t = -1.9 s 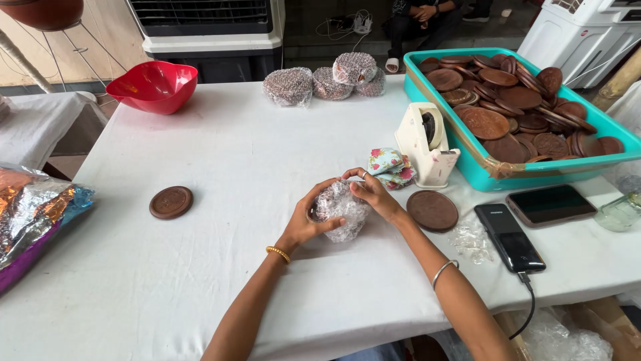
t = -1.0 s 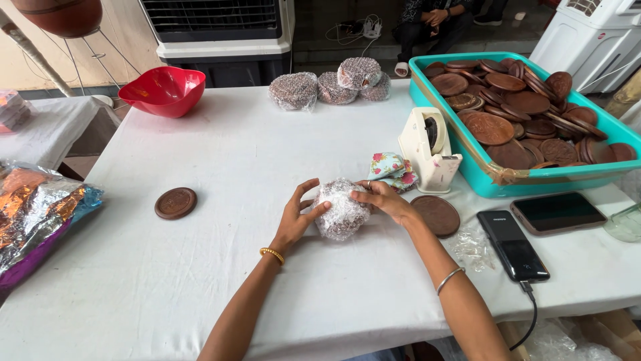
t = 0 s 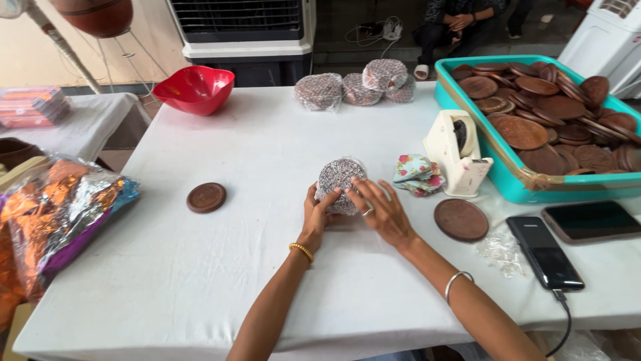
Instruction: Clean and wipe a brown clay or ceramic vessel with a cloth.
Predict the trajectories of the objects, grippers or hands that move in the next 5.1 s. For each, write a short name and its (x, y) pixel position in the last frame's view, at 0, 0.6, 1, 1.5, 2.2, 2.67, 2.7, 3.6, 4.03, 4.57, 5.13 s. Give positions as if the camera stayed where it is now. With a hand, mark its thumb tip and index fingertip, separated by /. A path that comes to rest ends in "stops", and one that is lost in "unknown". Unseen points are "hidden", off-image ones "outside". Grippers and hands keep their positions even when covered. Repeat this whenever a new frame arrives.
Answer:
bubble-wrapped round bundle: (342, 185) (333, 156) (315, 109) (302, 106) (308, 82) stops
brown clay vessel: hidden hidden hidden hidden hidden hidden hidden hidden outside outside (201, 288)
left hand: (338, 189)/(324, 180) (323, 186)/(310, 177) (341, 220)/(340, 215) (354, 265)/(352, 270) (328, 269)/(329, 266) (313, 283)/(314, 277) (311, 283)/(313, 278) outside outside outside (193, 319)/(184, 299)
right hand: (364, 201)/(350, 189) (361, 171)/(348, 154) (335, 125)/(327, 108) (314, 120)/(313, 104) (264, 193)/(262, 183) (280, 215)/(284, 197) (282, 216)/(286, 197) (303, 196)/(307, 182) (308, 200)/(312, 187) (312, 200)/(316, 190) (348, 176)/(352, 166)

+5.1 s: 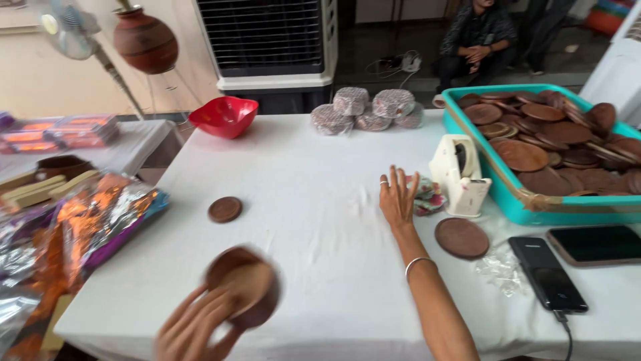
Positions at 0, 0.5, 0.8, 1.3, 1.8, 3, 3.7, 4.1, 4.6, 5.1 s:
brown clay vessel: (243, 287) (346, 193) (345, 194) (341, 202) (328, 212) hidden hidden hidden (334, 183) (334, 183)
floral cloth: (426, 196) (412, 178) (379, 160) (334, 177) (319, 185) (326, 197) (318, 200) (330, 198) (321, 202) (319, 198)
left hand: (235, 317)/(228, 295) (338, 204)/(341, 195) (351, 219)/(339, 193) (344, 203)/(324, 172) (296, 183)/(322, 172) (307, 181)/(310, 187) (310, 184)/(307, 179) (329, 205)/(319, 187) (312, 189)/(309, 182) (316, 203)/(315, 191)
right hand: (382, 187)/(385, 177) (392, 186)/(391, 179) (382, 175)/(378, 173) (371, 171)/(360, 164) (330, 201)/(324, 186) (346, 179)/(353, 190) (344, 185)/(346, 185) (361, 171)/(359, 178) (353, 192)/(351, 182) (359, 195)/(359, 190)

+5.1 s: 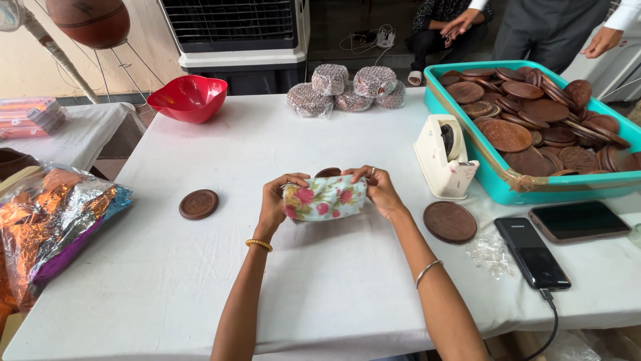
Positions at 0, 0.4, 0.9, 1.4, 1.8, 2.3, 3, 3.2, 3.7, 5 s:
floral cloth: (324, 198) (332, 201) (320, 198) (319, 196) (299, 186) (320, 183) (325, 186) (324, 195) stops
left hand: (308, 197)/(306, 184) (292, 198)/(303, 187) (283, 191)/(295, 177) (308, 187)/(294, 168) (286, 174)/(275, 163) (268, 168)/(288, 157) (311, 186)/(310, 181) (306, 186)/(307, 176) (295, 172)/(314, 183) (320, 185)/(312, 180)
right hand: (353, 187)/(353, 182) (356, 190)/(364, 188) (359, 192)/(348, 192) (354, 185)/(347, 179) (328, 191)/(338, 167) (325, 190)/(333, 162) (326, 183)/(327, 181) (328, 187)/(326, 181) (342, 192)/(344, 195) (322, 200)/(318, 180)

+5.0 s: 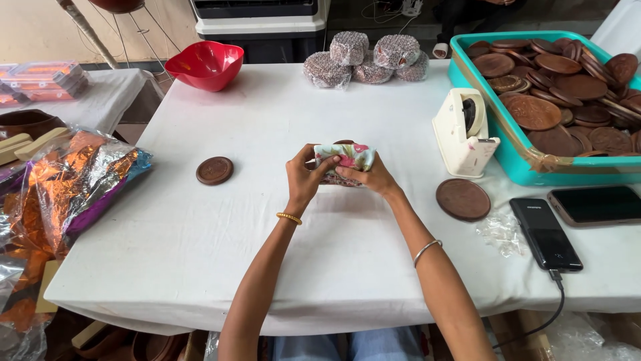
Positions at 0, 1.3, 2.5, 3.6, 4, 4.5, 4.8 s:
brown clay vessel: (344, 145) (341, 152) (342, 171) (344, 177) (362, 181) (338, 188) (339, 189)
floral cloth: (344, 162) (343, 165) (356, 161) (355, 168) (370, 165) (341, 169) (344, 173)
left hand: (337, 155)/(329, 150) (335, 177)/(334, 157) (342, 184)/(341, 175) (340, 193)/(340, 185) (344, 190)/(354, 168) (338, 186)/(338, 178) (339, 195)/(337, 191)
right hand: (338, 171)/(335, 150) (340, 175)/(344, 157) (353, 162)/(347, 148) (347, 168)/(345, 157) (372, 151)/(362, 162) (321, 198)/(321, 167) (325, 186)/(330, 167)

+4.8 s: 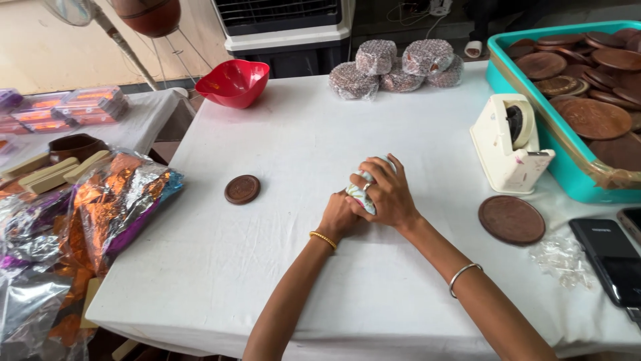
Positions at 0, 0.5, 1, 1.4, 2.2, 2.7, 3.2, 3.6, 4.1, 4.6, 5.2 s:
brown clay vessel: (363, 203) (370, 194) (367, 186) (367, 179) (352, 174) (355, 166) (460, 186) (438, 186) (436, 190) (410, 188) (402, 194)
floral cloth: (367, 188) (376, 184) (375, 169) (378, 169) (358, 150) (357, 135) (477, 163) (445, 162) (444, 166) (416, 173) (418, 175)
left hand: (364, 208)/(362, 203) (372, 208)/(369, 205) (370, 199)/(360, 200) (371, 195)/(351, 195) (362, 185)/(355, 176) (372, 172)/(369, 163) (451, 210)/(457, 194) (450, 199)/(448, 193) (426, 213)/(430, 207) (418, 201)/(415, 198) (407, 206)/(405, 198)
right hand: (348, 201)/(353, 181) (361, 183)/(368, 178) (361, 163)/(368, 174) (366, 152)/(359, 166) (334, 157)/(341, 152) (350, 170)/(344, 165) (464, 158)/(450, 158) (427, 187)/(421, 171) (454, 152)/(444, 163) (412, 169)/(405, 165) (413, 197)/(408, 178)

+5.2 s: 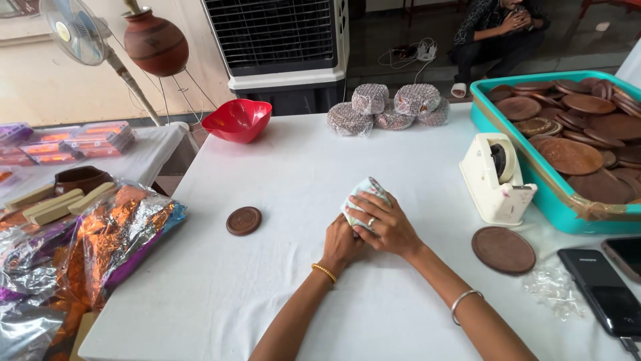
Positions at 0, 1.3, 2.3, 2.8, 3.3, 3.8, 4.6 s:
brown clay vessel: (361, 221) (363, 220) (394, 230) (370, 228) (397, 216) (376, 204) (397, 213)
floral cloth: (366, 204) (370, 205) (402, 211) (378, 219) (430, 197) (418, 192) (433, 188)
left hand: (366, 231)/(363, 224) (367, 237)/(361, 233) (388, 239)/(391, 231) (377, 238)/(381, 228) (387, 235)/(386, 228) (380, 229)/(369, 225) (380, 229)/(381, 226)
right hand: (361, 223)/(358, 206) (368, 219)/(363, 194) (394, 199)/(390, 203) (366, 234)/(369, 216) (458, 176)/(437, 186) (440, 178)/(437, 180) (436, 178)/(435, 175)

